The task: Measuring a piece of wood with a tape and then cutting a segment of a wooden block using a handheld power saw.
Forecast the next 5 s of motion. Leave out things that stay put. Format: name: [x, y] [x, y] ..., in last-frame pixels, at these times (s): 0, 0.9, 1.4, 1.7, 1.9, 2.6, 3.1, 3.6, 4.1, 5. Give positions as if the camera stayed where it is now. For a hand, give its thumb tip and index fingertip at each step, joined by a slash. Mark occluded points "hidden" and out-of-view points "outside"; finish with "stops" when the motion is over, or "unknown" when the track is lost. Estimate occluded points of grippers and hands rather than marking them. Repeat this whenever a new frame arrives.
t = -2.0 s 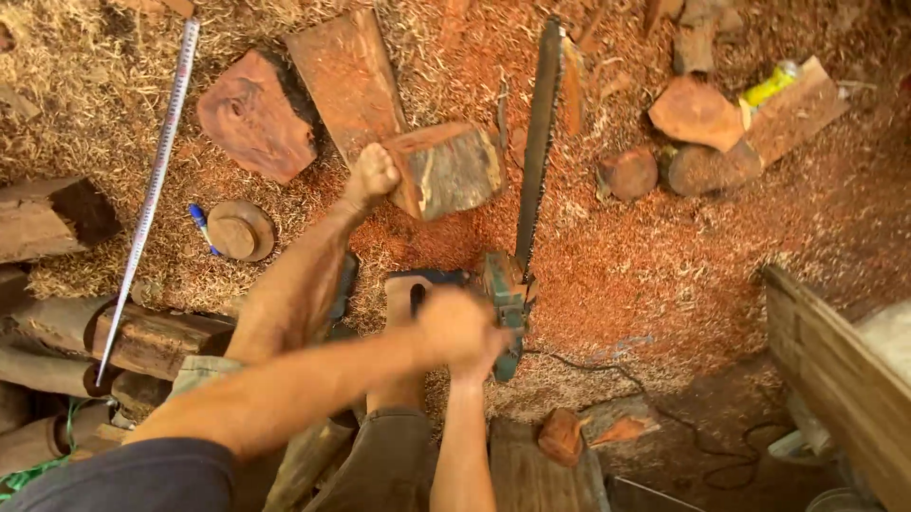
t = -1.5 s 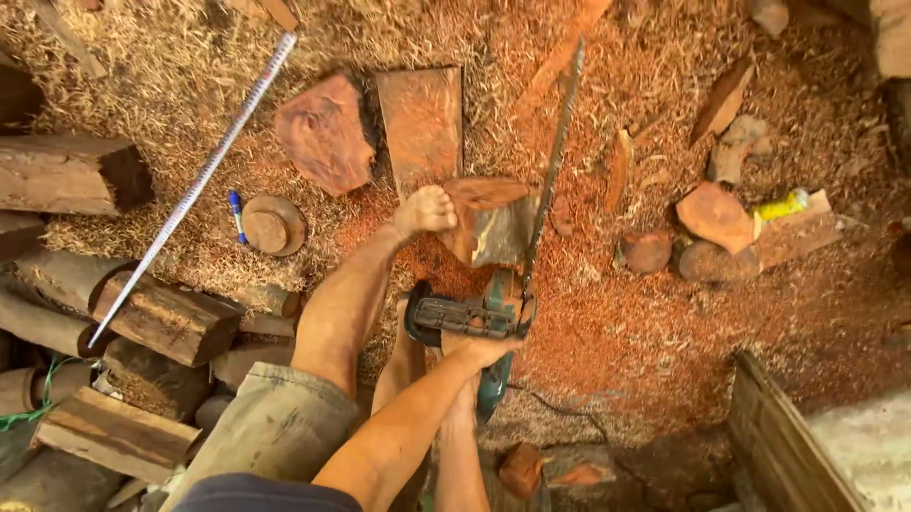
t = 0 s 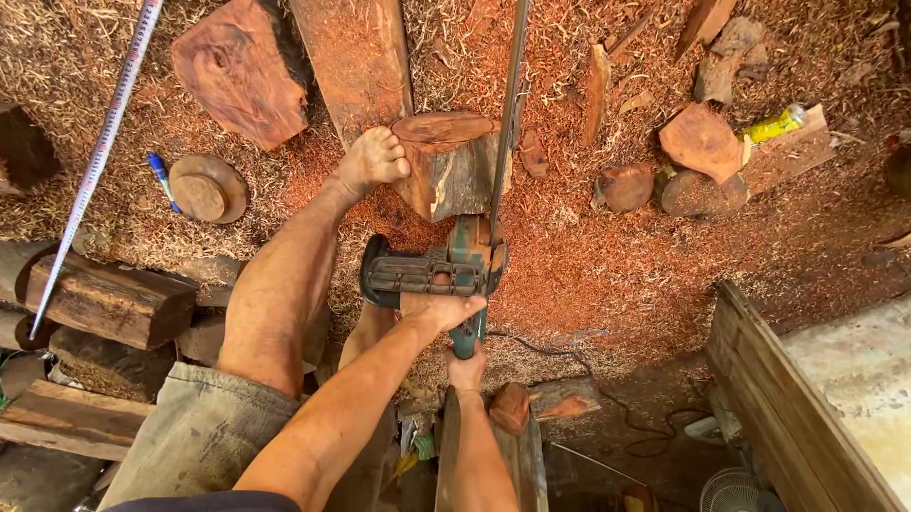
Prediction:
teal electric chainsaw: [474, 253] [473, 252] [472, 252] [471, 254] [473, 255] [473, 252] [473, 248] [473, 243] [464, 245] [454, 238]
left hand: [482, 303]/[454, 300] [482, 299]/[466, 308] [480, 295]/[462, 303] [478, 293]/[458, 303] [481, 294]/[461, 302] [484, 293]/[463, 297] [486, 283]/[459, 279] [485, 283]/[457, 288] [477, 283]/[450, 264] [464, 273]/[432, 270]
right hand: [447, 347]/[457, 336] [452, 348]/[460, 338] [453, 350]/[459, 341] [452, 352]/[460, 339] [451, 355]/[458, 343] [456, 357]/[463, 344] [456, 363]/[464, 348] [454, 365]/[465, 348] [450, 352]/[462, 339] [450, 345]/[460, 328]

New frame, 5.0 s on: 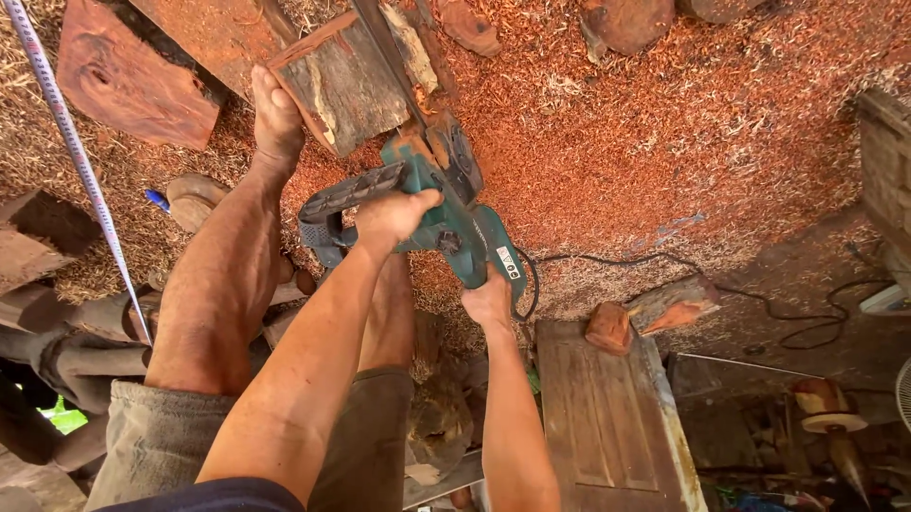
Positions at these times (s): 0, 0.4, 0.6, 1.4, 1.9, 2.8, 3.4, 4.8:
teal electric chainsaw: [430, 164] [433, 160] [435, 158] [438, 154] [435, 153] [438, 154] [441, 148] [506, 127]
left hand: [440, 199]/[414, 207] [441, 196]/[417, 204] [444, 195]/[422, 204] [448, 193]/[421, 204] [447, 190]/[421, 203] [450, 190]/[420, 204] [449, 186]/[420, 196] [441, 160]/[414, 97]
right hand: [470, 287]/[480, 265] [467, 295]/[481, 273] [468, 297]/[481, 275] [476, 278]/[485, 256] [474, 272]/[484, 250] [474, 269]/[483, 244] [474, 267]/[484, 244] [466, 272]/[472, 255]

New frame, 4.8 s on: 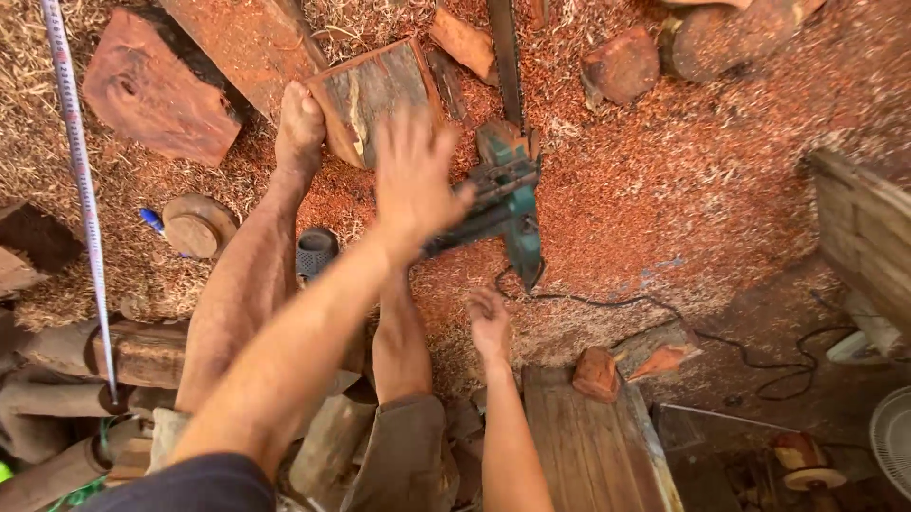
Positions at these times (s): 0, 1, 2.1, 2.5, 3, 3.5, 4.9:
reddish log block with bark: [376, 97] [329, 139] [277, 140] [324, 161] [334, 181] [261, 112] [332, 135]
small wood offcut slab: [464, 44] [464, 44] [539, 84] outside outside outside hidden
left hand: [463, 192]/[443, 135] [319, 206]/[275, 139] [293, 211]/[219, 143] [335, 250]/[311, 189] [290, 196]/[316, 186] [215, 144]/[235, 119] [273, 140]/[237, 101]
right hand: [471, 302]/[476, 286] [458, 137]/[484, 95] [533, 88]/[553, 82] [392, 93]/[416, 107] [409, 145]/[400, 142] [362, 62]/[340, 83] [392, 126]/[404, 101]

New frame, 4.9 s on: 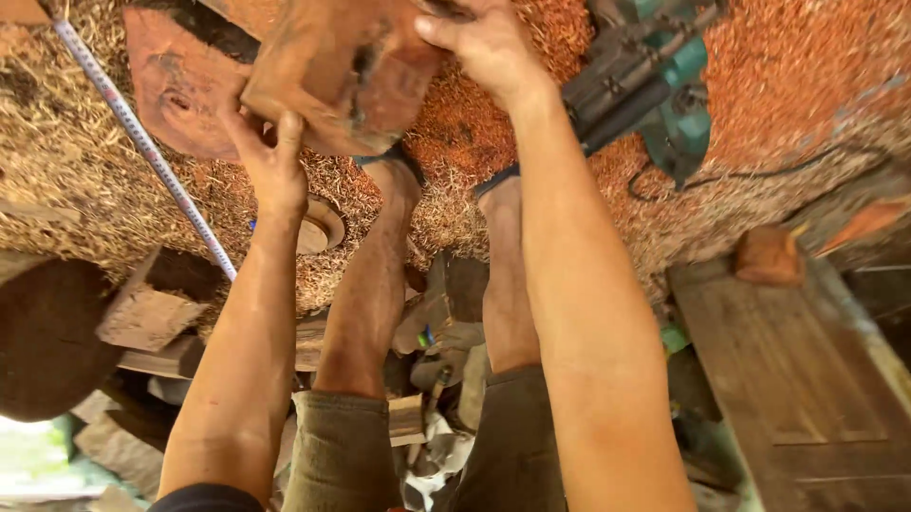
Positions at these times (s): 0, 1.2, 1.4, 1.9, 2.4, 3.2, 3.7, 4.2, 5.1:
teal electric chainsaw: [652, 43] [652, 43] [652, 43] [652, 43] [606, 34] [476, 96] [463, 89] [462, 93] [453, 89]
reddish log block with bark: [349, 68] [423, 53] [417, 49] [432, 53] stops
left hand: [290, 103]/[240, 74] [372, 117]/[340, 10] [373, 116]/[335, 10] [645, 125]/[596, 84] [665, 72]/[610, 61] [523, 147]/[473, 140] [519, 143]/[465, 124] [520, 134]/[474, 138] [516, 124]/[475, 130]
right hand: [414, 23]/outside [559, 244]/[555, 228] [562, 251]/[558, 236] [570, 255]/[565, 240] [598, 262]/[636, 250] [533, 216]/[545, 196] [522, 209]/[532, 192] stops

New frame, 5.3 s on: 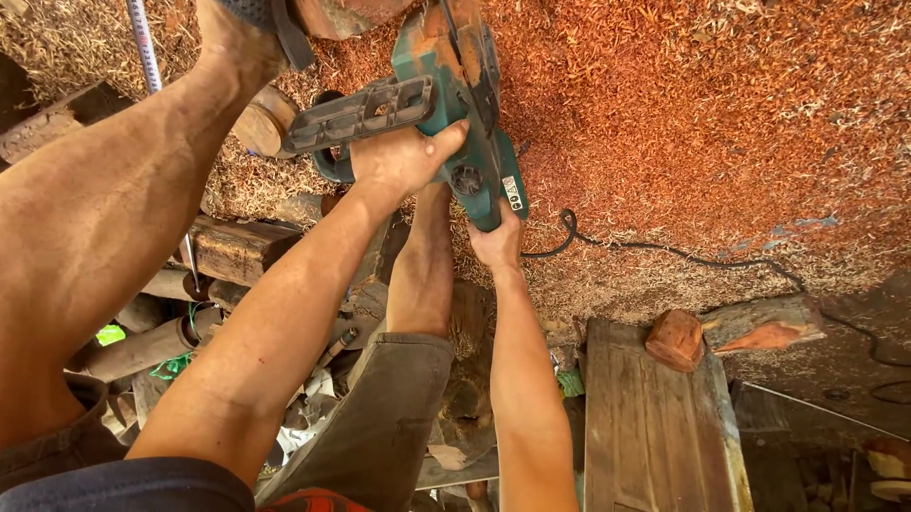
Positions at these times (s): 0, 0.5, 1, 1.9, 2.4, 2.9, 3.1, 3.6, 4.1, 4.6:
teal electric chainsaw: [450, 74] [449, 73] [449, 72] [449, 69] [452, 68] [449, 69] [448, 69] [450, 71] [458, 61] [495, 72]
left hand: [469, 130]/[436, 121] [467, 130]/[430, 117] [465, 129]/[428, 111] [463, 125]/[422, 108] [461, 125]/[418, 102] [457, 125]/[418, 104] [456, 125]/[418, 106] [455, 124]/[418, 112] [459, 110]/[425, 94] [497, 136]/[470, 114]
right hand: [471, 222]/[482, 205] [473, 222]/[483, 204] [475, 220]/[484, 203] [473, 221]/[483, 202] [473, 222]/[485, 203] [474, 224]/[482, 206] [473, 223]/[483, 206] [474, 225]/[484, 210] [477, 229]/[488, 212] [490, 222]/[504, 202]

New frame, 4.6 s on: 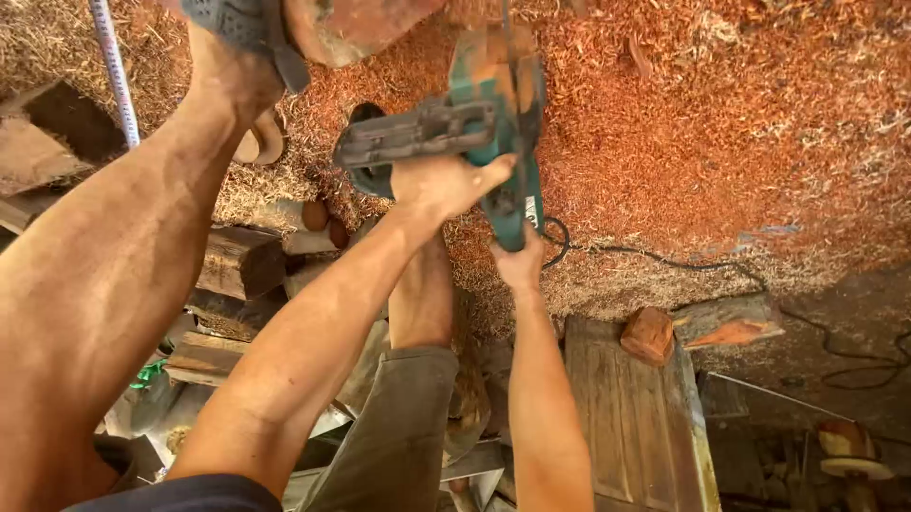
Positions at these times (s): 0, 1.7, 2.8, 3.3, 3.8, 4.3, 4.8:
teal electric chainsaw: [497, 97] [521, 115] stops
reddish log block with bark: [359, 26] outside outside outside outside outside outside
left hand: [512, 166]/[481, 142] outside outside [183, 12]/outside unknown
right hand: [490, 240]/[504, 220] [430, 230]/[446, 219] outside [265, 42]/[249, 23] [474, 90]/[480, 70] [485, 246]/[489, 238] [489, 252]/[495, 245]

